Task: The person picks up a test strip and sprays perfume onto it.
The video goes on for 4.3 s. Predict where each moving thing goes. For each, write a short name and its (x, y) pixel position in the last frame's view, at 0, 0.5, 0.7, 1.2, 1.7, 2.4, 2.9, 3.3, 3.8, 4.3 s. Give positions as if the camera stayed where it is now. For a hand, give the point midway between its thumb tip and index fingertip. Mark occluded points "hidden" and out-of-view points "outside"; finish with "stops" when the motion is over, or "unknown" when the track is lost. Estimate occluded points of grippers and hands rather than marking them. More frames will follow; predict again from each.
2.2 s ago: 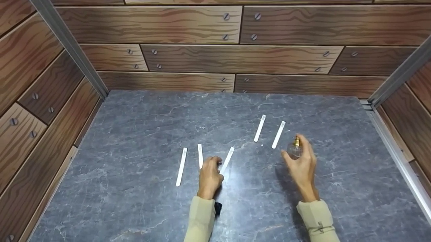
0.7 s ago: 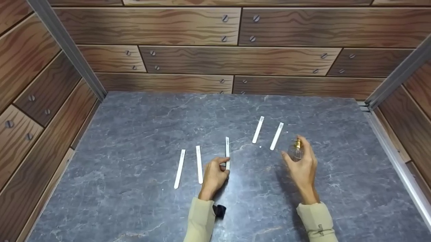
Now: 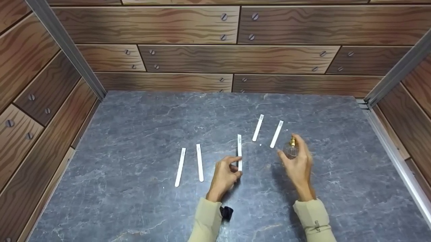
glass perfume bottle with gold sprayer: (292, 148) (285, 145) (282, 147) (277, 146) (279, 146) (284, 147) (289, 145) stops
white paper test strip: (240, 153) (244, 152) (246, 152) (248, 152) (248, 152) (248, 152) (247, 152) (243, 148) (244, 145) (243, 138)
left hand: (247, 167) (251, 167) (252, 168) (253, 167) (253, 167) (254, 167) (253, 167) (251, 162) (251, 160) (249, 153)
right hand: (290, 145) (284, 144) (282, 146) (277, 145) (280, 144) (283, 145) (288, 143) stops

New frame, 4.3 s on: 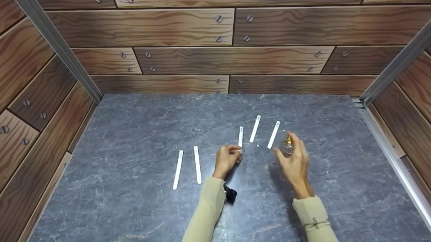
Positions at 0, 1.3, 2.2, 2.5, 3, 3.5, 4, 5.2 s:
white paper test strip: (240, 139) (237, 130) stops
left hand: (247, 154) (238, 148) (227, 154) (222, 156) (215, 159) (207, 161) (204, 165) (202, 169)

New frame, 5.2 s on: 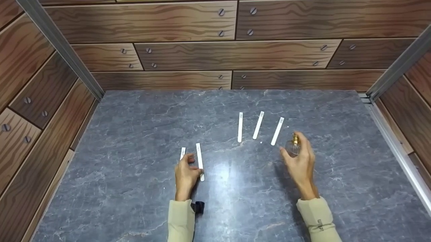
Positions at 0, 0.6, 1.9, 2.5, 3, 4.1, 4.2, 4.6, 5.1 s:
white paper test strip: (200, 161) (201, 162) (206, 159) (226, 148) (242, 149) (264, 152) (263, 151) (266, 149) (262, 150)
left hand: (205, 166) (205, 168) (210, 170) (231, 163) (245, 165) (263, 163) stops

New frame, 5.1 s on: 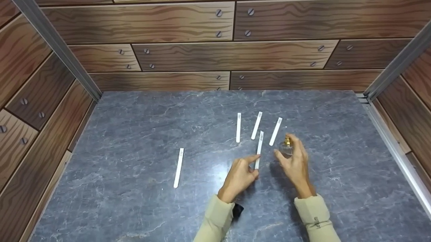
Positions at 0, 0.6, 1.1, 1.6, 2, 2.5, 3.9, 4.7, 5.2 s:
glass perfume bottle with gold sprayer: (286, 147) (290, 146) (295, 143) (297, 144) (296, 145) (298, 145) stops
white paper test strip: (259, 150) (259, 151) (251, 146) (246, 145) (243, 144) (240, 142) (230, 132) (231, 127) (230, 129)
left hand: (263, 164) (262, 165) (256, 161) (252, 160) (250, 158) (249, 156) (237, 149) (235, 139) (229, 139)
right hand: (286, 145) (289, 144) (293, 140) (296, 140) stops

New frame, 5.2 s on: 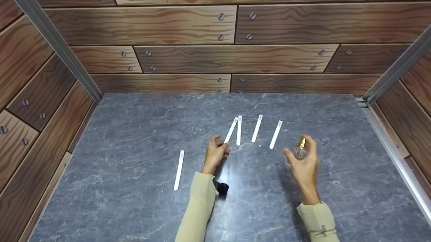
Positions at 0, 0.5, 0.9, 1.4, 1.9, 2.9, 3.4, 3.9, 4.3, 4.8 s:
left hand: (230, 142) (228, 146) (225, 149) (217, 154) (207, 159) (187, 165) (184, 169) (186, 173) stops

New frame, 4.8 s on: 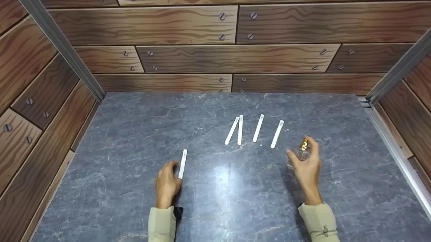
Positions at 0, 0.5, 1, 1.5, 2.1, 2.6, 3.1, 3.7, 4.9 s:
glass perfume bottle with gold sprayer: (303, 150) (303, 150) (302, 151) (302, 151) (302, 151) (299, 151) (297, 151) (297, 151) (289, 152)
white paper test strip: (182, 167) (189, 168) (192, 170) (189, 166) (185, 158) (205, 152) (218, 151) (234, 150) (256, 153)
left hand: (185, 173) (185, 174) (185, 177) (187, 178) (193, 175) (214, 169) (229, 168) (240, 167) (259, 169)
right hand: (300, 146) (299, 147) (299, 147) (300, 147) (299, 147) (296, 147) (295, 147) (295, 148) (288, 150)

